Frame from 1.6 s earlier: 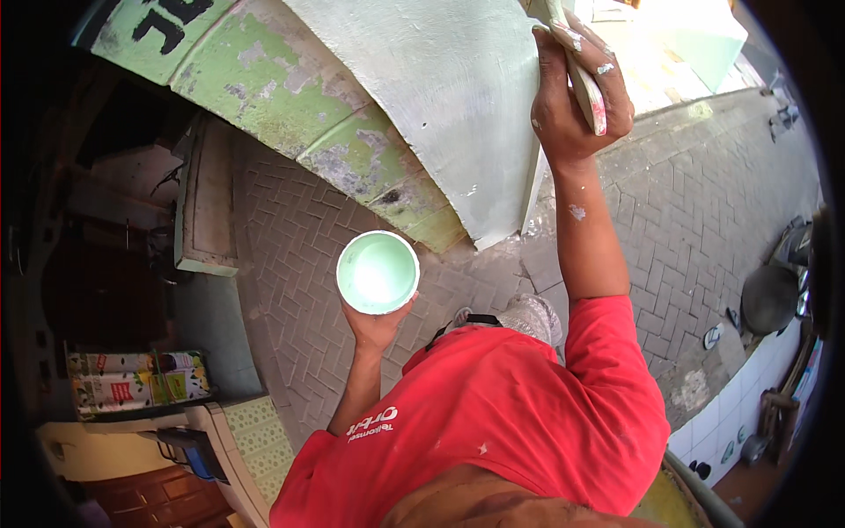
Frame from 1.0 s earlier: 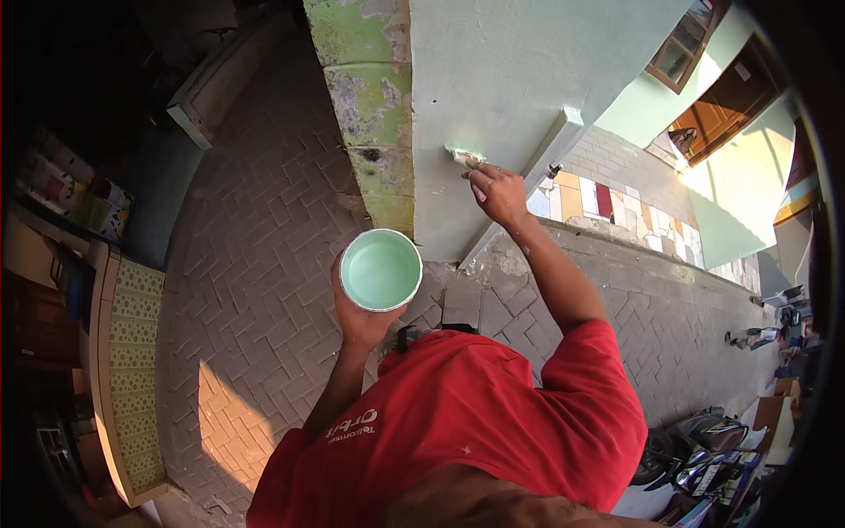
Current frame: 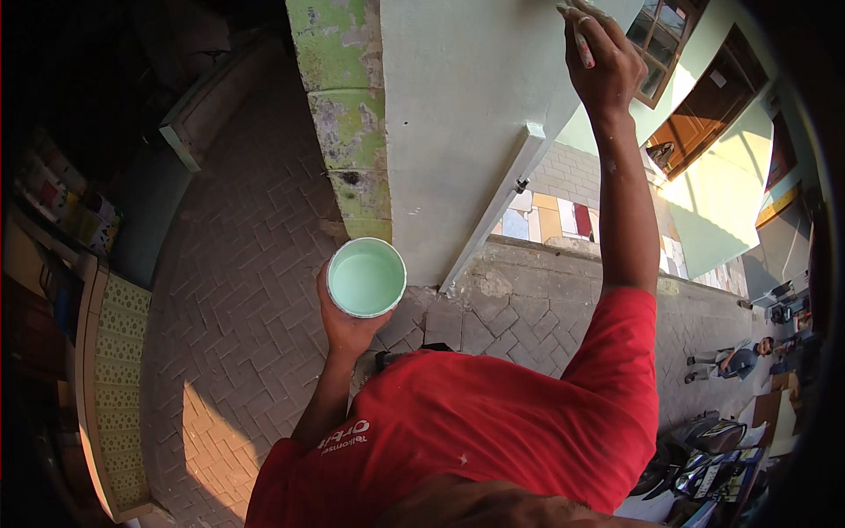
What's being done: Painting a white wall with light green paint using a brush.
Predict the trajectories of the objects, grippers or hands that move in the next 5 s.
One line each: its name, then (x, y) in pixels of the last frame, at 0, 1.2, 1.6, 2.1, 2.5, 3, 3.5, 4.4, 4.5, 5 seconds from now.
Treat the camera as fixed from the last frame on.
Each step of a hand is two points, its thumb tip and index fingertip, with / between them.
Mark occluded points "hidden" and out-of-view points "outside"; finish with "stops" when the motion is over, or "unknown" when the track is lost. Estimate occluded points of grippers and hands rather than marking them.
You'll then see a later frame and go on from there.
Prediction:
small round paint tub: hidden (367, 279) (357, 273) (365, 265) (354, 262) (354, 263) (334, 274) (327, 249) (332, 249) (369, 274)
white-handled paintbrush: (576, 24) (472, 39) (404, 136) outside outside outside outside (418, 149) (489, 129) (461, 212)
right hand: (557, 26)/(558, 19) (472, 52)/(473, 48) (413, 137)/(404, 132) outside outside outside outside (435, 158)/(434, 152) (489, 146)/(493, 140) (469, 227)/(466, 219)

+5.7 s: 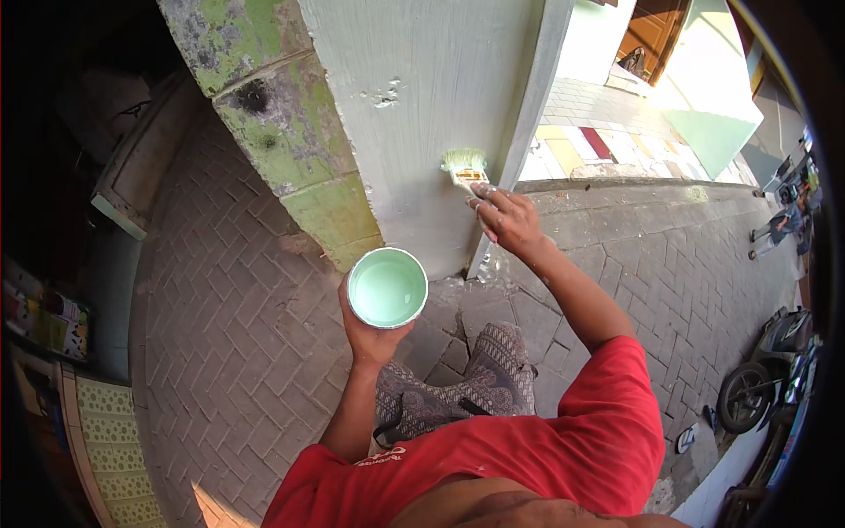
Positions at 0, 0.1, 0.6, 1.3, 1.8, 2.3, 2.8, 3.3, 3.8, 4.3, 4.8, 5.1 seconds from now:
small round paint tub: (387, 288) (393, 294) (400, 305) (386, 319) (365, 331) (380, 330) (370, 333) (355, 337) (366, 337) (358, 339) (366, 345) (357, 354)
white-handled paintbrush: (471, 182) (470, 218) (506, 28) (455, 119) (426, 176) (383, 129) (398, 181) (409, 219) (475, 68) (501, 50) (467, 219) (474, 204)
left hand: (413, 315)/(362, 270) (418, 323)/(370, 280) (424, 333)/(374, 288) (408, 348)/(353, 310) (394, 356)/(340, 320) (406, 354)/(349, 318) (398, 356)/(339, 323) (386, 360)/(329, 325) (395, 358)/(342, 325) (392, 358)/(341, 323) (396, 364)/(342, 329) (388, 372)/(335, 341)
right hand: (487, 200)/(475, 189) (485, 229)/(476, 219) (518, 75)/(507, 57) outside (446, 181)/(437, 178) (403, 168)/(389, 157) unknown

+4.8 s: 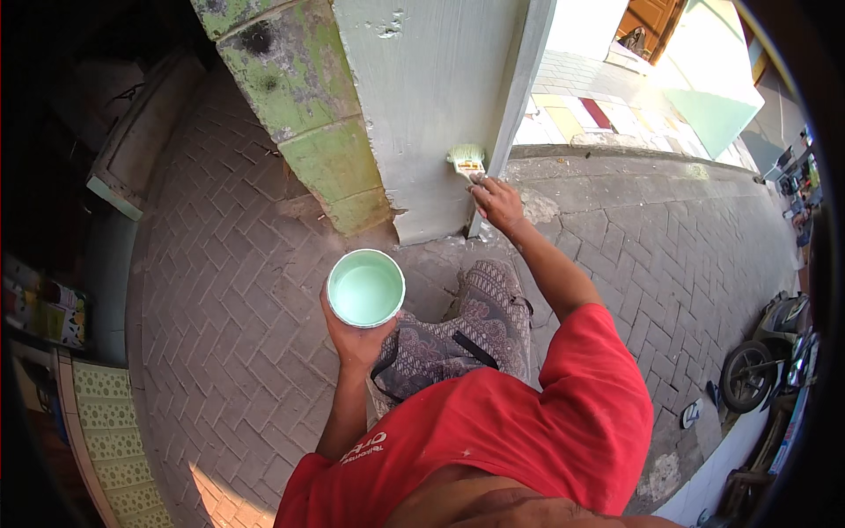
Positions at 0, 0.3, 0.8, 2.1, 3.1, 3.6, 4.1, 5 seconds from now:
small round paint tub: (366, 289) (357, 300) (375, 295) (429, 244) (436, 263) (448, 243) (450, 228) (430, 228)
white-handled paintbrush: (470, 169) (477, 152) (460, 178) (448, 248) (472, 255) (488, 226) (491, 219) (472, 199)
left hand: (398, 310)/(341, 272) (390, 320)/(333, 287) (407, 319)/(349, 278) (441, 267)/(394, 217) (444, 290)/(411, 240) (455, 272)/(421, 220) (460, 257)/(424, 209) (441, 254)/(402, 213)
right hand: (480, 197)/(473, 186) (487, 163)/(483, 158) (468, 202)/(462, 194) (447, 259)/(464, 244) (486, 262)/(496, 256) (518, 224)/(511, 228) (514, 224)/(511, 218) (502, 211)/(498, 202)

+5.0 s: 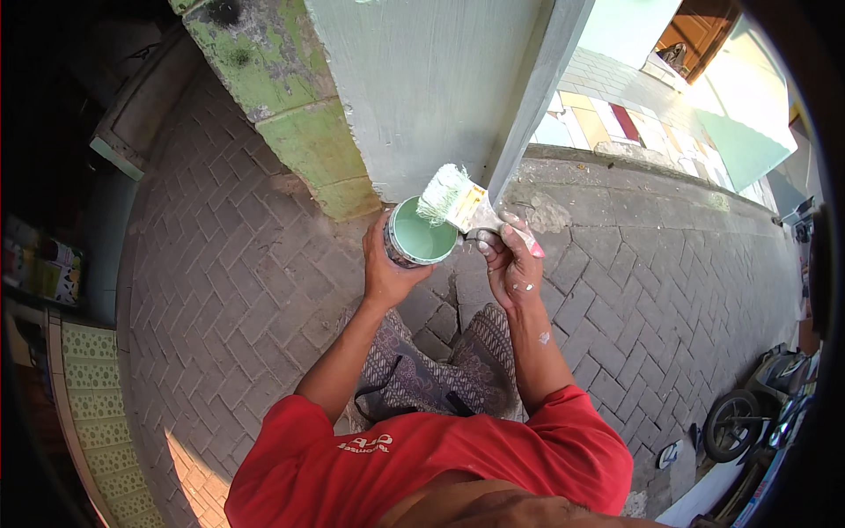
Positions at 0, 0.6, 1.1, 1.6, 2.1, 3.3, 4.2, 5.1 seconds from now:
small round paint tub: (420, 232) (409, 196) (393, 200) (372, 226) (330, 221) (338, 221) (334, 222) (342, 222)
white-handled paintbrush: (470, 209) (475, 168) (482, 148) (543, 170) (467, 236) (465, 189) (435, 186) (470, 205)
left hand: (429, 263)/(389, 212) (427, 234)/(380, 177) (403, 236)/(371, 181) (377, 266)/(362, 208) (356, 265)/(341, 216) (365, 258)/(347, 217) (361, 261)/(341, 215) (371, 256)/(352, 219)
right hand: (504, 228)/(501, 215) (525, 169)/(510, 169) (530, 157)/(510, 148) (557, 169)/(548, 161) (473, 234)/(474, 240) (467, 187)/(471, 191) (433, 183)/(440, 183) (468, 202)/(473, 204)

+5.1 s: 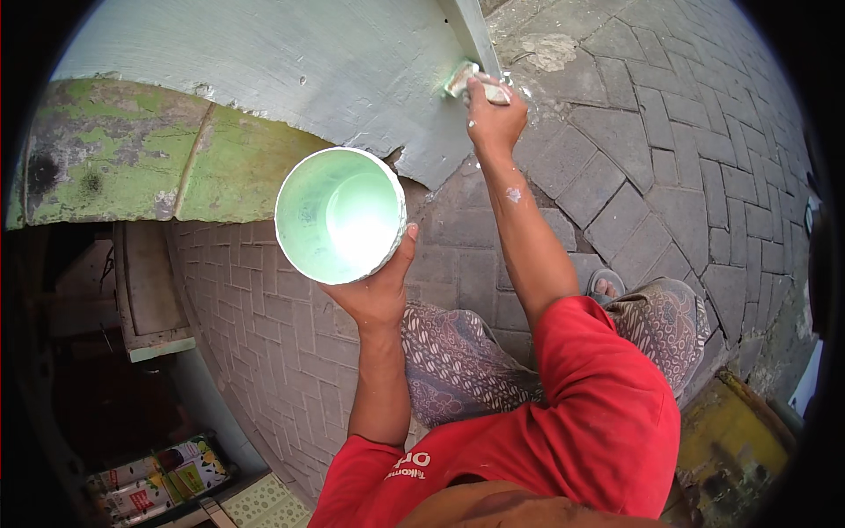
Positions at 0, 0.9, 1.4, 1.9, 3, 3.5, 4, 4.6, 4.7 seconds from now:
small round paint tub: (341, 216) (355, 201) (352, 200) (339, 212) (316, 236) (281, 269) (284, 270) (290, 263) (298, 255)
white-handled paintbrush: (475, 84) (457, 33) (504, 140) (450, 59) (474, 152) (366, 105) (366, 124) (380, 154) (385, 166)
left hand: (414, 225)/(349, 202) (427, 215)/(364, 188) (429, 214)/(361, 187) (408, 225)/(339, 194) (392, 235)/(306, 218) (347, 258)/(267, 254) (354, 257)/(283, 251) (365, 251)/(288, 244) (371, 245)/(294, 236)
right hand: (470, 82)/(477, 82) (458, 32)/(460, 25) (502, 135)/(505, 135) (463, 74)/(462, 68) (465, 153)/(470, 150) (384, 120)/(387, 108) (367, 136)/(372, 128) (396, 184)/(400, 173) (397, 196)/(394, 185)

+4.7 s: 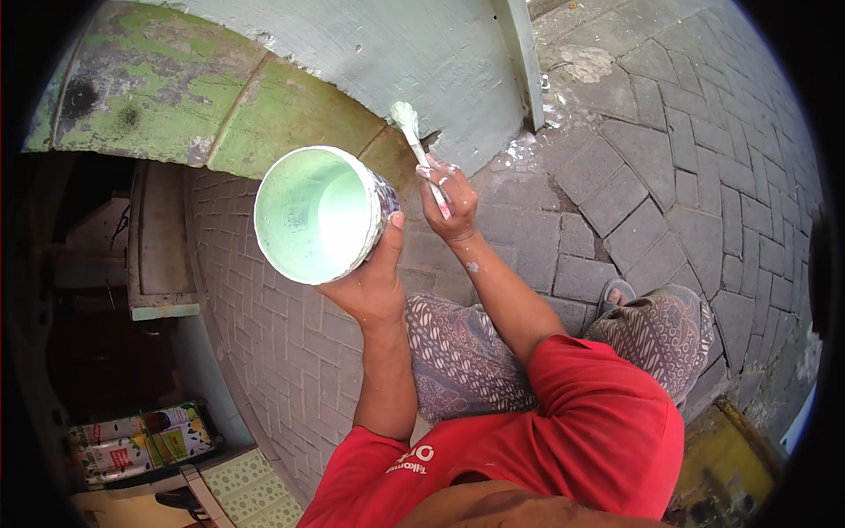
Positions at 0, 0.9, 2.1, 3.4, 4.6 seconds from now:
small round paint tub: (325, 215) (329, 203) (356, 185) (343, 191) (326, 197)
white-handled paintbrush: (416, 149) (422, 100) (517, 117) (482, 87) (530, 111)
left hand: (398, 215)/(323, 198) (399, 205)/(323, 184) (425, 193)/(355, 168) (414, 193)/(345, 170) (402, 202)/(345, 183)
right hand: (424, 181)/(422, 168) (433, 125)/(444, 112) (519, 113)/(523, 118) (498, 94)/(495, 91) (531, 133)/(531, 125)

